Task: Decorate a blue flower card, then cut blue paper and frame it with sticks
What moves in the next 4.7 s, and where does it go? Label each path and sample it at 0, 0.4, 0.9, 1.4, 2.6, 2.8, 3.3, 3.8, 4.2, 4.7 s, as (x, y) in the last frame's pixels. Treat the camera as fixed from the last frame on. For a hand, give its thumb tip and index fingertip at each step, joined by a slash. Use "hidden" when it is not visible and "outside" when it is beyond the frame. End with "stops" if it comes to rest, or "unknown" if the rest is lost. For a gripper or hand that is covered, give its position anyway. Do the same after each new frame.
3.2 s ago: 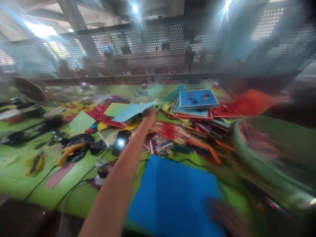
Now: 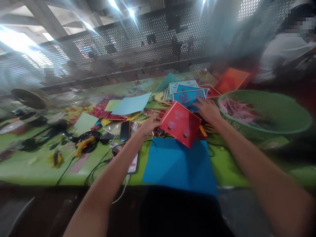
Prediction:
red card with hearts: (181, 124) (174, 120) (142, 96) (144, 99) (139, 91) stops
blue flower card: (189, 99) (191, 101) (190, 105) (188, 102) (188, 82) (187, 82) (192, 85) stops
stack of stick-framed cards: (182, 92) (182, 92) (182, 92) (182, 92) (180, 89) (178, 89) (176, 87) (179, 90) (182, 90) (183, 90)
left hand: (163, 125)/(161, 122) (157, 123)/(154, 119) (138, 104)/(134, 105) (142, 104)/(136, 98) (166, 92)/(174, 83) (166, 90)/(174, 82) (167, 92)/(175, 82) (166, 100)/(174, 88) (181, 109)/(185, 107) (180, 110)/(181, 110)
right hand: (199, 109)/(193, 104) (199, 112)/(194, 105) (197, 113)/(194, 102) (191, 113)/(192, 101) (194, 95)/(192, 86) (189, 99)/(191, 86) (179, 113)/(171, 103) (186, 101)/(188, 103) (189, 97)/(189, 98) (189, 97)/(189, 97)

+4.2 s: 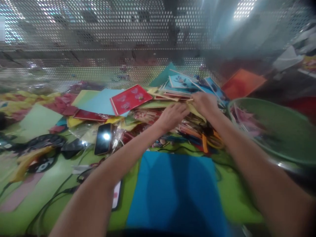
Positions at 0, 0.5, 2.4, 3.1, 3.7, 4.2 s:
left hand: (183, 115)/(187, 112) (179, 115)/(180, 114) unknown
right hand: (193, 100)/(192, 100) (194, 100)/(193, 100) (166, 127)/(170, 119) (168, 119)/(169, 111) (174, 115)/(176, 104) (157, 112)/(154, 109)

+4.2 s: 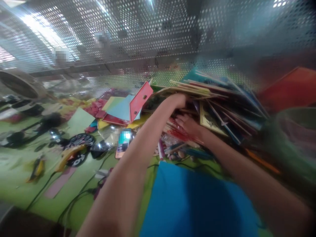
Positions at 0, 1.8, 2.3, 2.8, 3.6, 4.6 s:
green decorated card: hidden (157, 125) (157, 125) (165, 128) (166, 131) (152, 91)
stack of stick-framed cards: (215, 93) (211, 97) (212, 95) (214, 100) stops
right hand: (177, 119)/(173, 116) (184, 112)/(186, 108) (187, 114)/(185, 110) (183, 120)/(183, 113) stops

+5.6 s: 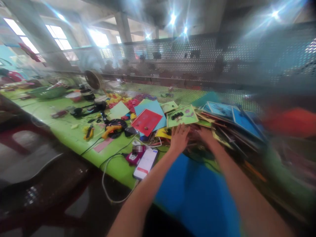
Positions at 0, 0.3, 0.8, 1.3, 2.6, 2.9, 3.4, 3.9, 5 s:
large blue paper sheet: (195, 194) (195, 194) (195, 194) (196, 195) (207, 204) (203, 203) (200, 205) stops
left hand: (187, 137)/(190, 127) (184, 144)/(188, 137) (186, 137)/(189, 133) (186, 166)/(190, 156) (188, 196)/(189, 180) (182, 184)/(183, 173) (182, 188)/(183, 174) stops
right hand: (196, 129)/(196, 124) (197, 132)/(198, 130) (204, 139)/(199, 129) (227, 213)/(221, 187) (240, 196)/(237, 182) (212, 177)/(207, 169) (209, 155)/(205, 151) (202, 143)/(200, 135) (212, 144)/(213, 140)

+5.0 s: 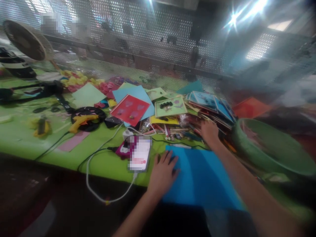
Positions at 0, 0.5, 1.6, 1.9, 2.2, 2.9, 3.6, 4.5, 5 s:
sticks in red wrapper: hidden hidden (220, 122) (173, 110) (161, 106) (157, 110) stops
red plastic stick wrapper: hidden hidden hidden hidden hidden (181, 129) (207, 167) (148, 207) hidden
thin wooden stick: hidden hidden hidden hidden hidden (185, 129) (221, 160) (199, 168) (187, 152)
thin wooden stick: hidden hidden hidden hidden hidden (185, 130) (221, 161) (200, 170) (187, 153)
left hand: (179, 168)/(178, 157) (179, 168)/(178, 157) (178, 168)/(178, 157) (178, 168)/(178, 157) (178, 169)/(178, 157) (174, 156)/(174, 141) (201, 169)/(199, 179) (132, 217)/(132, 228) (164, 211)/(170, 189)
right hand: (198, 128)/(199, 125) (196, 125)/(199, 126) (240, 130)/(234, 133) (183, 114)/(185, 119) (172, 107)/(171, 109) (194, 130)/(193, 134) (218, 161)/(217, 163) (221, 165)/(221, 167) (204, 153)/(203, 154)

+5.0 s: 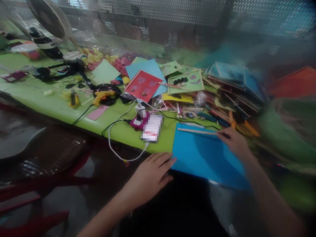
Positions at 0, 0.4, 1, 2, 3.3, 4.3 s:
thin wooden stick: (198, 132) (203, 138) (203, 138) (203, 138) hidden (208, 126)
left hand: (170, 174)/(177, 159) (191, 145)/(190, 132) (192, 146)/(190, 132) (191, 145)/(190, 131) (192, 146)/(190, 134) (191, 143)/(190, 130)
right hand: (217, 133)/(216, 135) (210, 129)/(208, 128) (203, 126)/(200, 128) (200, 127)/(199, 127) (202, 133)/(197, 132) (227, 133)/(221, 130)

